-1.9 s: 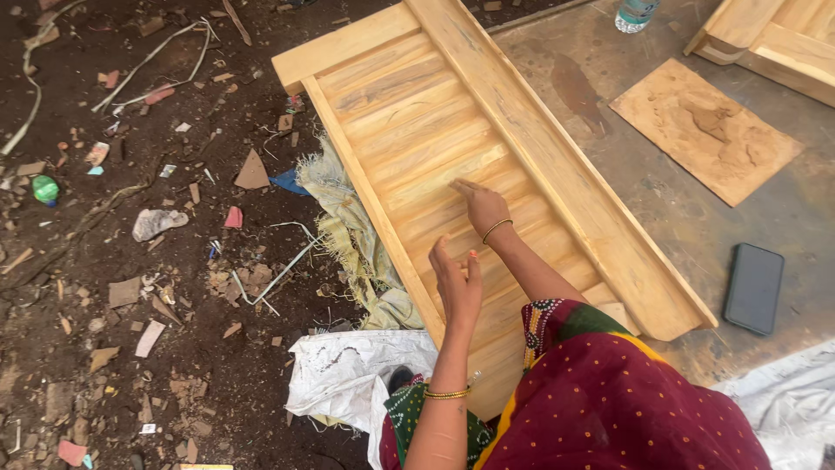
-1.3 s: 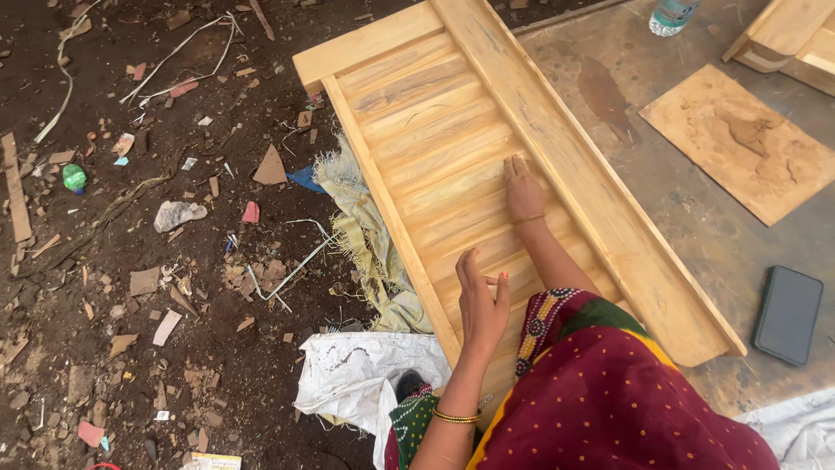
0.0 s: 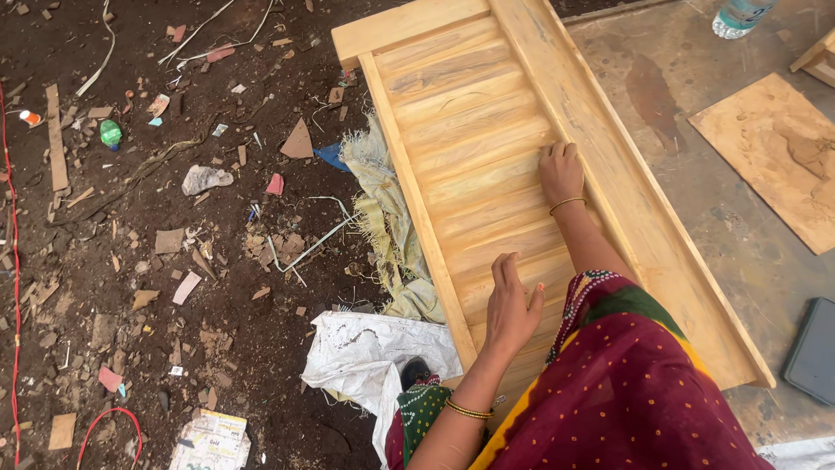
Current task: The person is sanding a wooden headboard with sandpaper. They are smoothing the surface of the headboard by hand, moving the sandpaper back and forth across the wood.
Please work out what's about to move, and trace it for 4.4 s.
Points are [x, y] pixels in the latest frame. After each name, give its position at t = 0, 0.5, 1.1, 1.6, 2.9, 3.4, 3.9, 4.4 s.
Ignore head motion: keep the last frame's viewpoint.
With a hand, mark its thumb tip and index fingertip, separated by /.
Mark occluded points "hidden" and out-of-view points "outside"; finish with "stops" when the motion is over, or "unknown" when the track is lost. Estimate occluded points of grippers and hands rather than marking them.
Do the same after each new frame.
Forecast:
small reddish-brown sandpaper piece: hidden hidden [546, 156] [579, 219] [571, 369] stops
left hand: [540, 285]/[514, 251] [538, 285]/[512, 252] [537, 282]/[510, 248] [527, 278]/[498, 246] [555, 291]/[528, 257] stops
right hand: [549, 160]/[553, 150] [543, 154]/[550, 155] [545, 158]/[549, 156] [585, 230]/[575, 216] [577, 370]/[569, 351] [581, 371]/[575, 354] stops

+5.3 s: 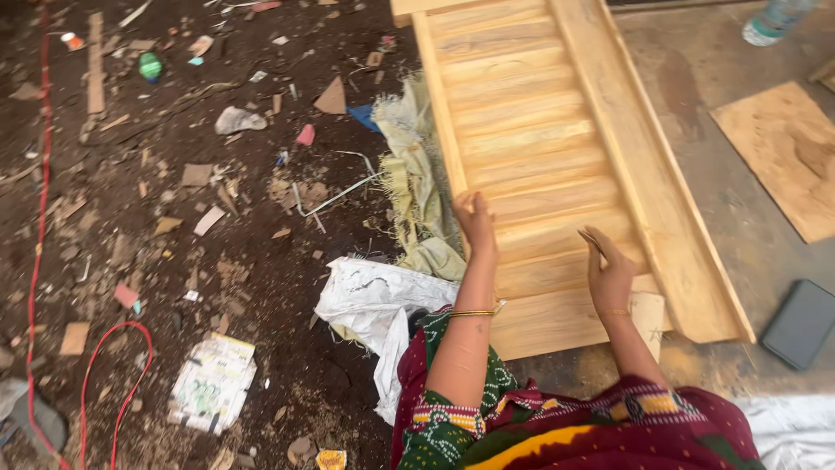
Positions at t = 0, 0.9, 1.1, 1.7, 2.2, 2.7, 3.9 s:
left hand: [480, 196]/[470, 194] [480, 196]/[476, 191] [481, 197]/[473, 190] [487, 199]/[473, 191] [483, 201]/[471, 192] [482, 202]/[472, 194] [457, 205]/[458, 200]
right hand: [592, 244]/[591, 229] [478, 236]/[482, 204] [548, 206]/[561, 182] [591, 186]/[584, 179] [587, 198]/[578, 183] [572, 197]/[570, 188] [486, 222]/[479, 206]

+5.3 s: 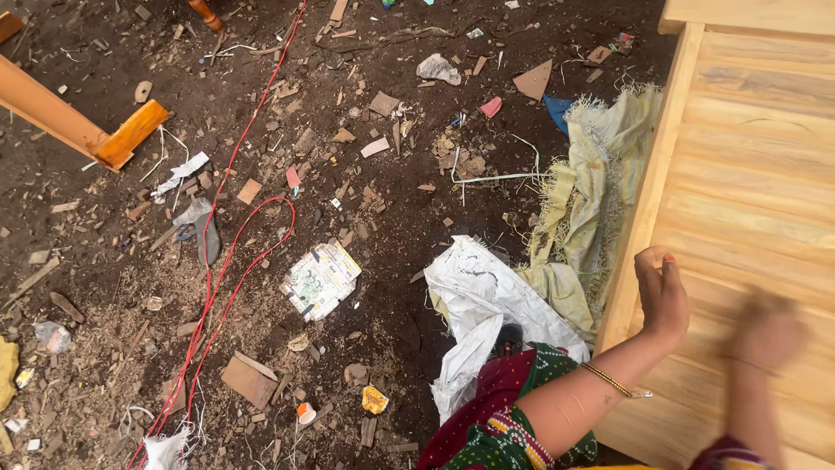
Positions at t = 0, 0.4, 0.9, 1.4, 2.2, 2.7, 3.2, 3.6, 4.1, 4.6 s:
small reddish-brown sandpaper piece: hidden hidden [800, 318] [763, 310] hidden hidden [778, 313] [770, 349] [771, 357] [761, 372]
left hand: [666, 263]/[664, 256] [661, 263]/[661, 258] [651, 263]/[652, 253] [654, 267]/[656, 260] [687, 275]/[679, 266] [683, 275]/[674, 267] [705, 283]/[680, 262] [733, 332]/[727, 280] [698, 373]/[722, 313] [691, 378]/[729, 330]
right hand: [744, 297]/[747, 287] [787, 325]/[792, 305] [804, 326]/[790, 309] [778, 324]/[765, 305] [723, 292]/[726, 298] [795, 320]/[793, 329] [797, 341]/[785, 325] [790, 373]/[782, 361] [776, 378]/[786, 366] [770, 400]/[784, 385]

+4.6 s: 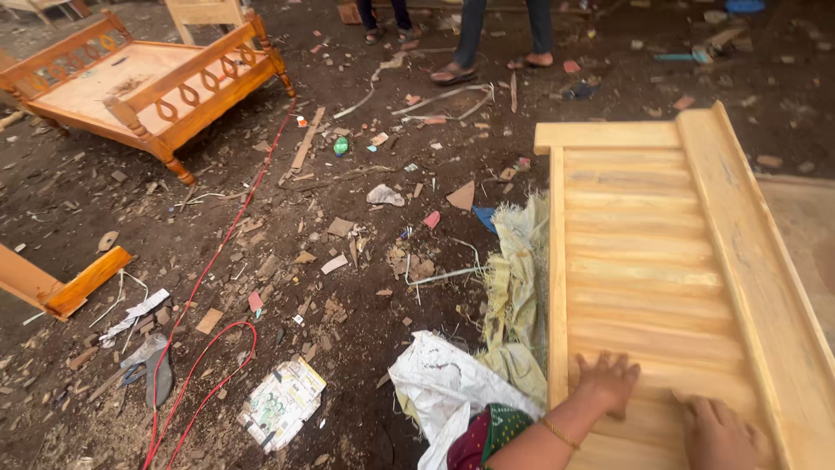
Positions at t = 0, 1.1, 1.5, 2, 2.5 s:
small reddish-brown sandpaper piece: [681, 398] [716, 443] [723, 440] [707, 456] [707, 456]
left hand: [624, 412]/[640, 360] [622, 381]/[645, 353] [643, 376]/[636, 371] [644, 329]/[636, 290] [712, 421]/[701, 378]
right hand: [684, 415]/[689, 398] [738, 464]/[756, 454] [746, 466]/[757, 457] outside/[819, 455] [725, 448]/[735, 406]

